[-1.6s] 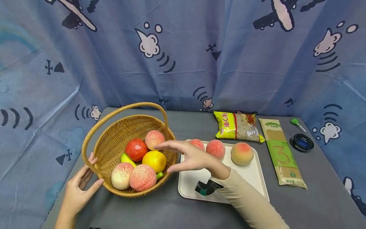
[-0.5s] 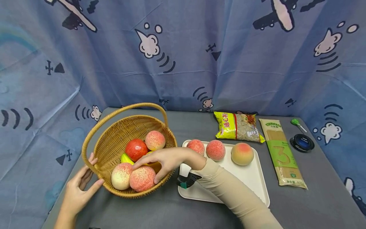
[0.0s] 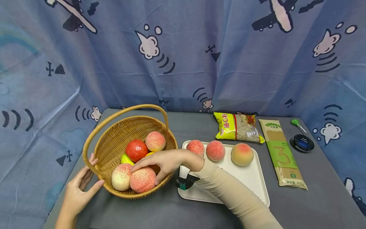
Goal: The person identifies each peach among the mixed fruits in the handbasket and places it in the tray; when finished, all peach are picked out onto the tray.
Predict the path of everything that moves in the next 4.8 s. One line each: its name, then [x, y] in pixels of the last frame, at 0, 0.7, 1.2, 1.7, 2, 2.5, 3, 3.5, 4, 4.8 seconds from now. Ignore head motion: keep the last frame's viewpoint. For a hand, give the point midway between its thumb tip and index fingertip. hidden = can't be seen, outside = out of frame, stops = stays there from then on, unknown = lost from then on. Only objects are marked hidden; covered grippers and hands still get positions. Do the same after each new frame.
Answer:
pink speckled peach: [143, 180] [142, 180] [142, 174] [157, 158] [174, 153] [199, 166] [198, 178] stops
right hand: [149, 178] [149, 179] [148, 174] [164, 157] [181, 151] [206, 164] [205, 175] [204, 177] [203, 173] [205, 170]

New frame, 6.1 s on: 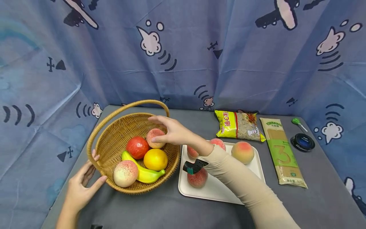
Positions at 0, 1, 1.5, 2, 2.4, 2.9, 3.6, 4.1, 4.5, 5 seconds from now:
pink and cream peach: [156, 138] [155, 138] [155, 138] [155, 138] [151, 136] [150, 136] [194, 144] [220, 167] [223, 174] [223, 177]
right hand: [156, 130] [156, 133] [158, 135] [158, 135] [155, 134] [155, 134] [201, 143] [227, 165] [228, 171] [226, 175]

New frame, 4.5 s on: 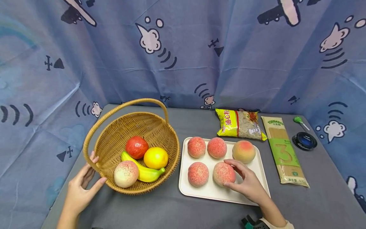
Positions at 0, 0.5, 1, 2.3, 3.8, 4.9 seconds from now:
pale cream and pink peach: [126, 174] [126, 174] [126, 174] [126, 174] [126, 174] [143, 146]
right hand: [229, 171] [227, 175] [228, 173] [154, 138] [132, 169] [148, 144]

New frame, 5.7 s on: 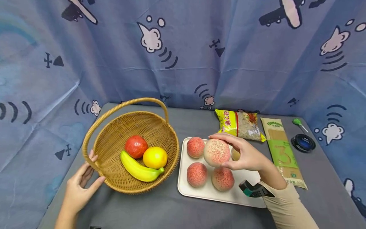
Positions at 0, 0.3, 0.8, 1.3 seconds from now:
pale cream and pink peach: [217, 153] [237, 165] [250, 179] hidden
right hand: [222, 150] [243, 161] [256, 174] unknown

